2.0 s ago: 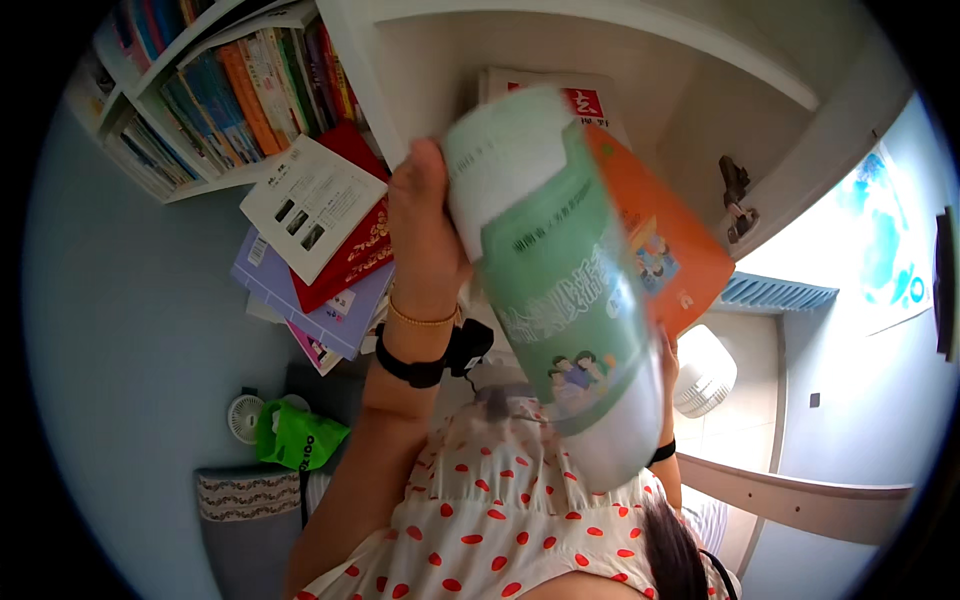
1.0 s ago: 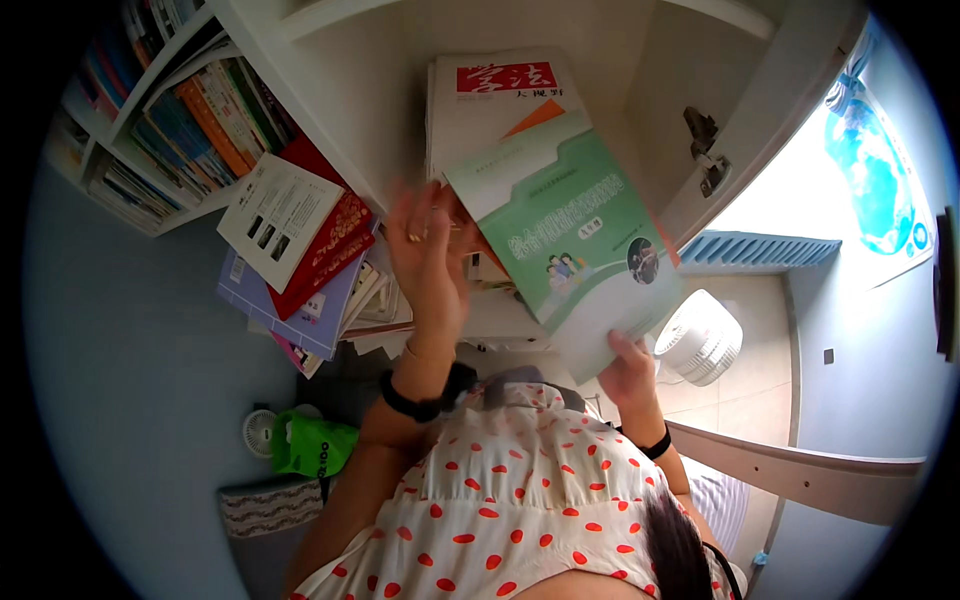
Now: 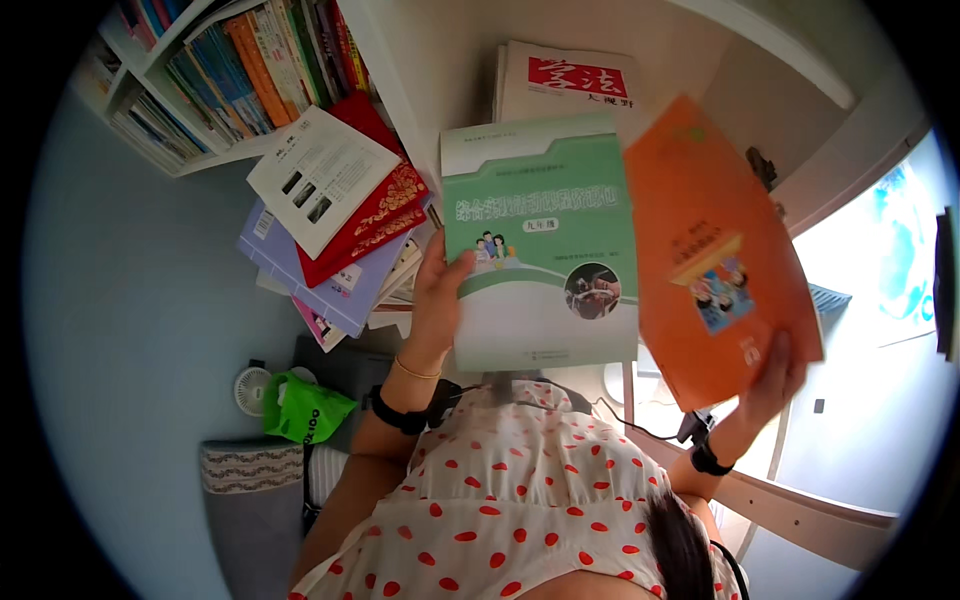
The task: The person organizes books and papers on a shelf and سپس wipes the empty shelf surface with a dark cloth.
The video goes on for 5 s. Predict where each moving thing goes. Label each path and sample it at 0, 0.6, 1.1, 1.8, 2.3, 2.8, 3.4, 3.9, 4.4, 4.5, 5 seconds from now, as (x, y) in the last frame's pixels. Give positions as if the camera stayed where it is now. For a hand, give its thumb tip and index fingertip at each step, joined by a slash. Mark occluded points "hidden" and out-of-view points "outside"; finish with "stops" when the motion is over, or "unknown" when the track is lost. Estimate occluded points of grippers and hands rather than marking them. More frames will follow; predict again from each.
green and white textbook: (540, 240) (487, 245) (480, 257) (471, 191) (474, 142) hidden hidden hidden hidden hidden hidden
orange textbook: (717, 258) (603, 233) (592, 200) (572, 248) (589, 221) (589, 117) stops
bundle of books with red and yellow-green covers: hidden hidden hidden hidden hidden outside outside outside outside hidden (876, 205)
left hand: (472, 256)/(468, 222) (481, 244)/(479, 215) (467, 236)/(478, 213) (492, 246)/(502, 222) (504, 264)/(500, 203) (535, 138)/(532, 105) (540, 170)/(526, 141) (542, 171)/(526, 142) (547, 171)/(532, 141) (546, 172)/(530, 142) (496, 176)/(495, 134)
right hand: (778, 338)/(781, 317) (675, 338)/(671, 318) (669, 320)/(659, 297) (653, 131)/(632, 133) (675, 288)/(660, 248) (652, 145)/(651, 126) outside outside unknown

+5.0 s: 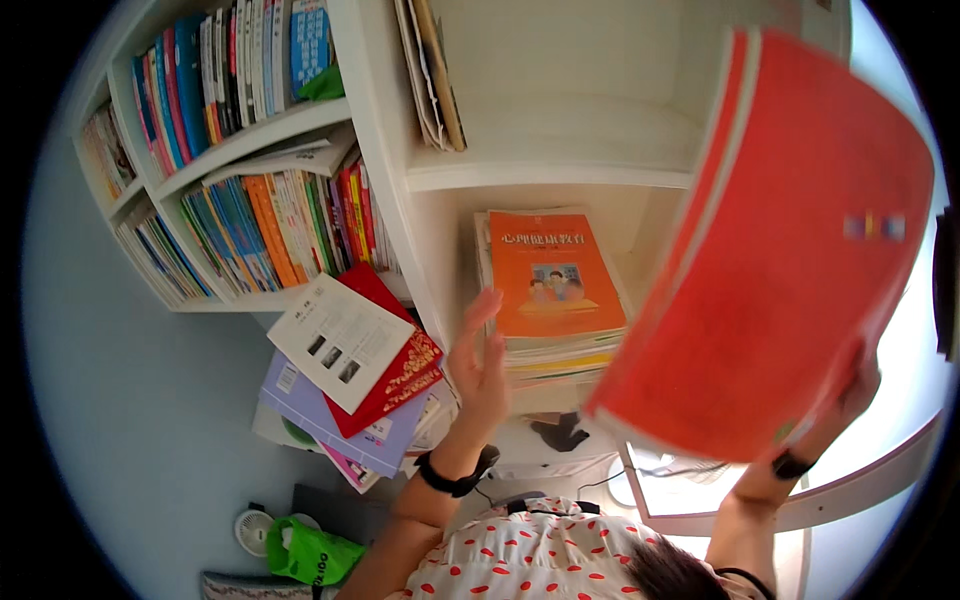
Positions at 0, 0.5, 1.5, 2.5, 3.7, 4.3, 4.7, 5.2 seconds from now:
bundle of books with red and yellow-green covers: (780, 255) (562, 323) (593, 382) (530, 264) (500, 256) (500, 256) (500, 256) hidden
bundle of books with panda atlas cover: (430, 72) (430, 72) (430, 72) (430, 72) outside (619, 337) (606, 336) (557, 262)
left hand: (493, 340)/(486, 308) (613, 438)/(599, 396) (504, 369)/(542, 341) (515, 302)/(480, 256) outside (561, 377)/(555, 354) (572, 354)/(559, 312) (497, 266)/(497, 250)
right hand: (849, 336)/(842, 305) (601, 456)/(606, 411) (674, 412)/(636, 398) (577, 270)/(591, 245) (560, 310)/(563, 279) (714, 351)/(688, 332) (678, 383)/(665, 356) (627, 259)/(619, 250)

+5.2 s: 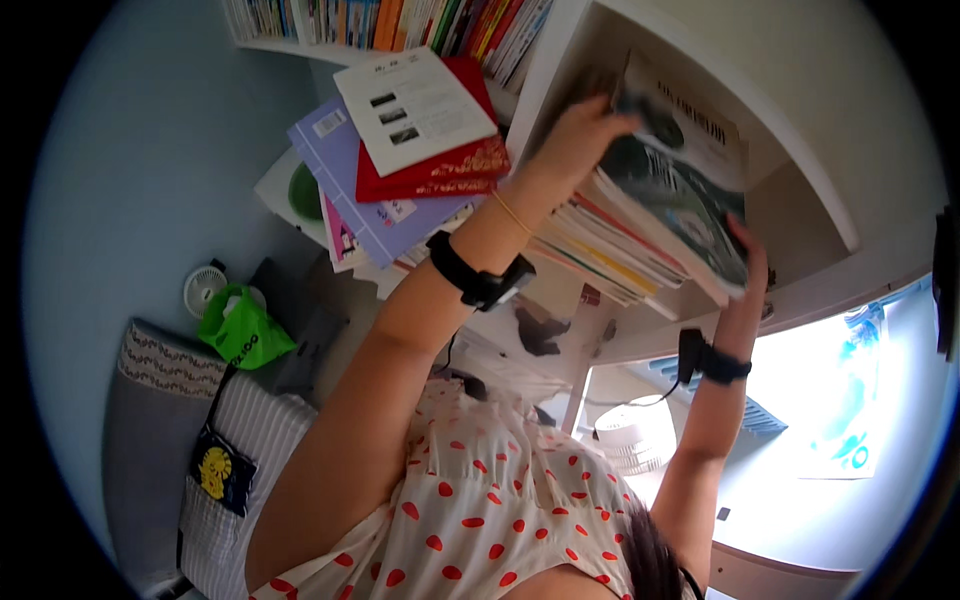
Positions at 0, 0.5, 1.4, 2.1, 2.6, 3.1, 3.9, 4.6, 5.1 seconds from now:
bundle of books with panda atlas cover: (678, 172) (660, 165) stops
dark cloth: (540, 330) (540, 330) (542, 345) (762, 330) (834, 188) (692, 28) (689, 34) (701, 55) (772, 89)
left hand: (641, 126)/(637, 119) (544, 254)/(536, 208) (445, 335)/(452, 309) (602, 115)/(557, 43) (572, 65)/(542, 47) (582, 68)/(557, 50) (576, 74)/(553, 55) (569, 97)/(549, 70) (565, 93)/(543, 64)
right hand: (731, 222)/(725, 210) (736, 230)/(744, 217) (524, 354)/(534, 353) (810, 378)/(824, 344) (807, 133)/(811, 141) (629, 40)/(652, 4) (648, 39)/outside (655, 6)/(643, 2) (763, 70)/(761, 82)

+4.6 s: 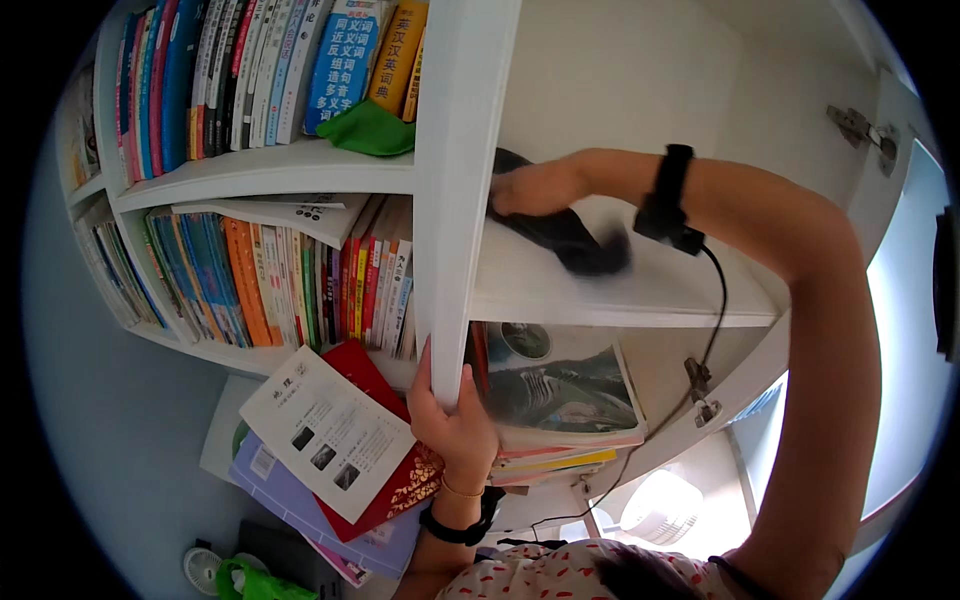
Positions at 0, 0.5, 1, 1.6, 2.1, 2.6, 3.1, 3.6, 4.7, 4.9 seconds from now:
dark cloth: (555, 225) (629, 204) (700, 225) (630, 248) (527, 214) (531, 246) (687, 286) (613, 212) (477, 268) (500, 264)
left hand: (460, 373)/(430, 354) (457, 375)/(423, 354) (471, 369)/(439, 348) (451, 371)/(417, 352) (470, 370)/(435, 348) (459, 358)/(423, 346) (456, 356)/(423, 343) (450, 361)/(421, 346) (447, 365)/(420, 350) (449, 357)/(417, 341)
right hand: (496, 209)/(479, 196) (616, 194)/(614, 199) (706, 231)/(711, 234) (662, 269)/(669, 273) (487, 201)/(492, 210) (504, 329)/(482, 277) (715, 321)/(699, 287) (607, 206)/(621, 173) (499, 296)/(483, 258) (524, 316)/(477, 273)

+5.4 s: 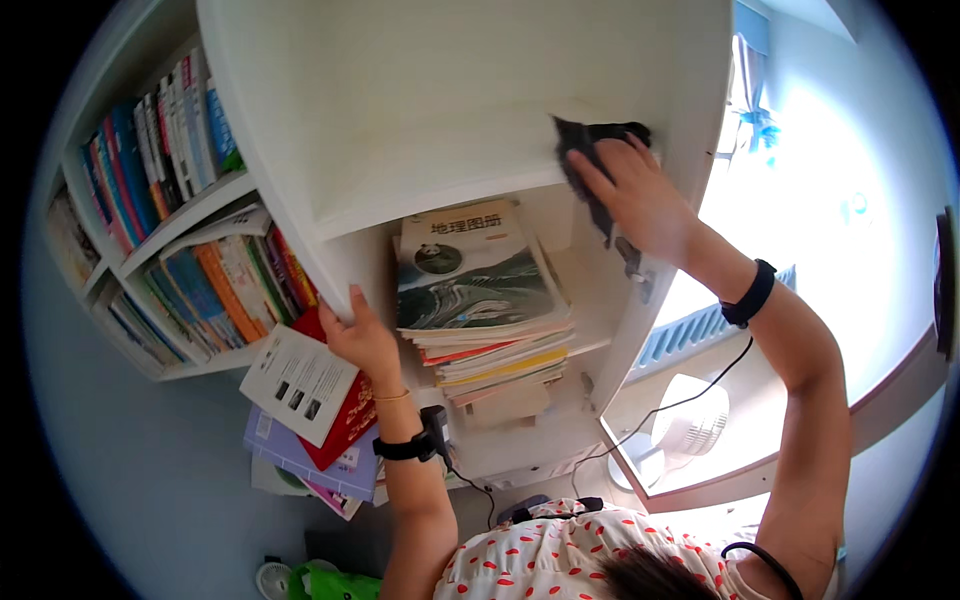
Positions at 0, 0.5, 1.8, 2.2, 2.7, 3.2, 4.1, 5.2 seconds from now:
dark cloth: (597, 162) (600, 159) (448, 141) (372, 165) outside outside outside (418, 160)
left hand: (353, 289)/(330, 284) (355, 289)/(333, 286) (374, 303)/(352, 302) (373, 301)/(353, 300) (375, 299)/(350, 294) stops
right hand: (610, 191)/(581, 152) (609, 178)/(609, 142) (426, 133)/(437, 134) (377, 205)/(364, 195) outside outside outside (418, 178)/(422, 143)

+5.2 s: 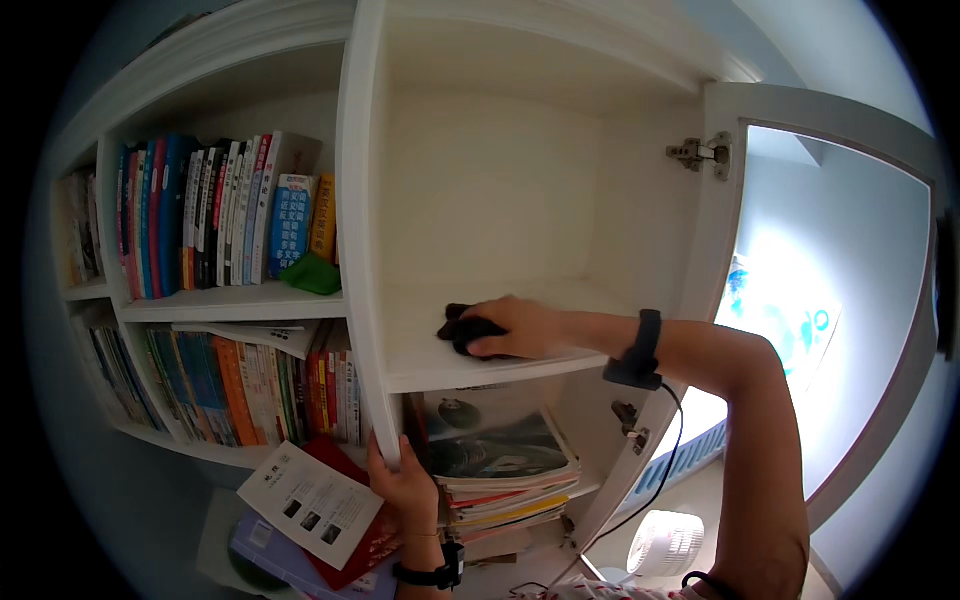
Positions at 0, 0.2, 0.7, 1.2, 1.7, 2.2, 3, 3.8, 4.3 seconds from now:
dark cloth: (470, 330) (469, 327) (635, 82) (411, 51) (568, 134) (593, 125) (416, 113) (420, 292) (425, 371)
right hand: (475, 349)/(469, 312) (481, 350)/(463, 319) (660, 68)/(639, 60) (415, 21)/(444, 34) (582, 113)/(575, 123) (608, 118)/(607, 109) (426, 99)/(429, 94) (414, 293)/(412, 287) (445, 373)/(418, 361)

